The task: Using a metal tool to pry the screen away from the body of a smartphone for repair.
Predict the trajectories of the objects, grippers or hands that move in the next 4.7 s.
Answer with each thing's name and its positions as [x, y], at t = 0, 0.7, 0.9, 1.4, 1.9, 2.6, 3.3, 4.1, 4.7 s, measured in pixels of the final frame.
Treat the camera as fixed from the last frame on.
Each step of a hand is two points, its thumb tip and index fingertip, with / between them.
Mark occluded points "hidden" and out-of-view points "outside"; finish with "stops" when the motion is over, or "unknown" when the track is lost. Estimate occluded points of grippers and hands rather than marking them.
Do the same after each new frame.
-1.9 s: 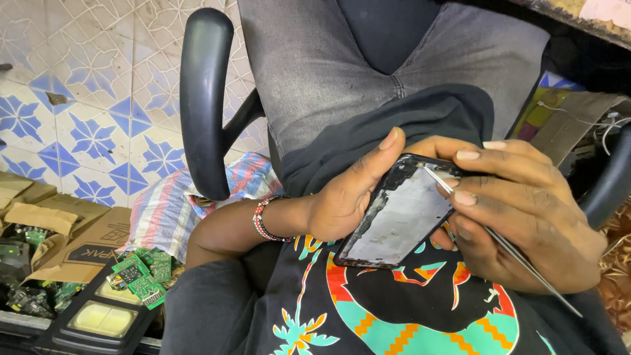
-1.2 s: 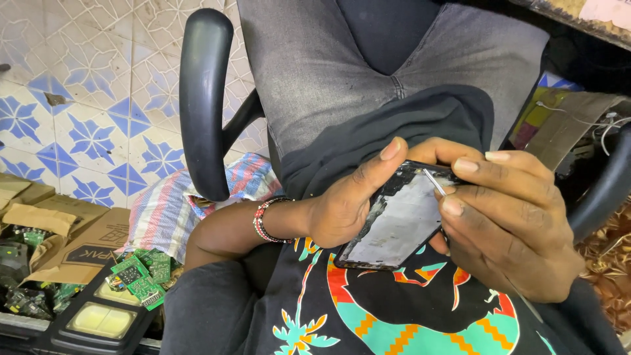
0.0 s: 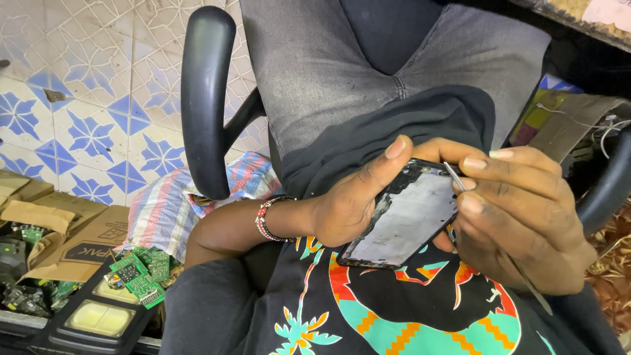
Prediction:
black smartphone body with exposed grey panel: [404, 214] [404, 216] [402, 215] [406, 221] [402, 238] [417, 226] [429, 213] [417, 217] [409, 219]
long metal tweezers: [498, 239] [478, 241] [475, 240] [510, 196] [484, 195] [509, 202] [494, 197] [617, 193] [497, 249]
left hand: [399, 187]/[406, 141] [404, 148]/[473, 173] [405, 164]/[465, 161] [410, 147]/[477, 153] [426, 176]/[468, 161] [433, 180]/[474, 148] [435, 189]/[462, 154] [416, 144]/[500, 177] [419, 141]/[490, 183]
right hand: [455, 217]/[465, 208] [439, 216]/[442, 207] [444, 216]/[439, 205] [445, 185]/[463, 173] [445, 180]/[456, 180] [436, 190]/[460, 181] [447, 203]/[464, 188] outside/[572, 227] [463, 239]/[471, 216]

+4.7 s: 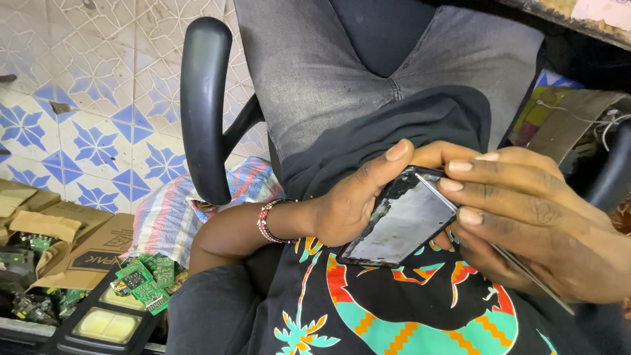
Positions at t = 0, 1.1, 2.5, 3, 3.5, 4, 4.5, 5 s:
long metal tweezers: [494, 246] [504, 243] [507, 238] [515, 233] [515, 238] [517, 256] [517, 261] [508, 243]
left hand: [410, 141]/[483, 180] [407, 146]/[478, 185] [407, 149]/[454, 200] [404, 145]/[462, 193] [406, 198]/[421, 148] [416, 160]/[482, 191] [417, 157]/[486, 199] [409, 146]/[450, 204]
right hand: [461, 237]/[466, 214] [479, 233]/[459, 219] [483, 229]/[464, 206] [474, 224]/[475, 206] [478, 236]/[470, 206] [472, 252]/[472, 222] [492, 246]/[473, 214] [473, 218]/[443, 195]

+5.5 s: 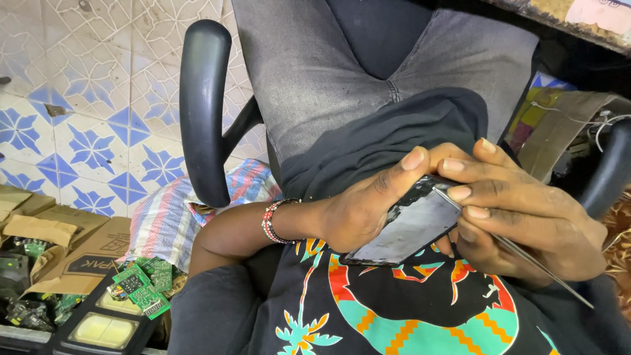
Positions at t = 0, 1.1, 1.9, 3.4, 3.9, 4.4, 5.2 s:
black smartphone body with exposed grey panel: [412, 223] [406, 225] [406, 218] [414, 139] [414, 138] [392, 169] [387, 190]
long metal tweezers: [512, 248] [504, 241] [508, 239] [450, 188] [444, 174] [477, 223] [572, 166]
left hand: [420, 147]/[454, 203] [417, 146]/[423, 192] [411, 141]/[448, 204] [379, 128]/[446, 95] [397, 142]/[432, 97] [365, 77]/[450, 100] [368, 82]/[455, 146]
right hand: [466, 228]/[474, 211] [456, 226]/[451, 201] [464, 216]/[463, 194] [392, 149]/[413, 148] [402, 163]/[419, 155] [459, 236]/[462, 226] [578, 150]/[596, 61]

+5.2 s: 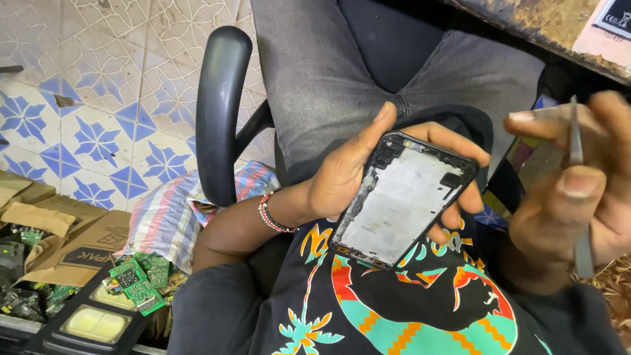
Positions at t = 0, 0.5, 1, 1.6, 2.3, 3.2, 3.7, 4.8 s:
black smartphone body with exposed grey panel: [402, 200] [403, 215] [405, 223] [401, 222] [401, 226] stops
long metal tweezers: [579, 187] [525, 224] [526, 202] [529, 217] [531, 212] [530, 215] [530, 223] [530, 224]
left hand: [392, 98]/[470, 162] [421, 130]/[464, 218] [408, 198]/[422, 145] [411, 199]/[423, 145] [397, 192]/[426, 151] [406, 200]/[421, 151] [410, 204]/[420, 149] [398, 196]/[424, 156]
right hand: [585, 173]/[604, 93] [444, 190]/[460, 183] [444, 187]/[459, 189] [466, 220]/[457, 184] [449, 210]/[460, 191] [442, 205]/[456, 191] [450, 212]/[457, 191] [446, 210]/[454, 196]

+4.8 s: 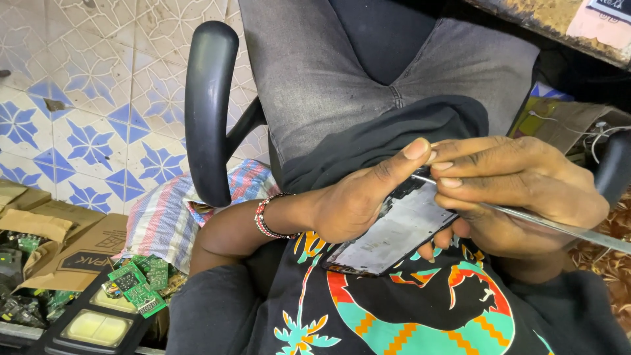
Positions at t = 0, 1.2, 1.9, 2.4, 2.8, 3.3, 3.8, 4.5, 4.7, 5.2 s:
long metal tweezers: [525, 216] [529, 212] [528, 200] [528, 204] [509, 235] [499, 235] [504, 236] [518, 216] [519, 212] [541, 235]
left hand: [392, 190]/[416, 149] [396, 194]/[420, 152] [393, 190]/[420, 150] [414, 209]/[425, 149] [419, 143]/[465, 191] [418, 134]/[457, 196] [420, 136]/[456, 199] [422, 139]/[459, 220] [417, 141]/[455, 227] [419, 133]/[456, 189]
right hand: [438, 204]/[447, 189] [449, 212]/[461, 190] [445, 186]/[454, 183] [447, 188]/[453, 189] [432, 213]/[442, 194] [457, 220]/[456, 202] [463, 225]/[460, 204] [525, 219]/[457, 197] [520, 212]/[463, 202] [484, 216]/[449, 196]

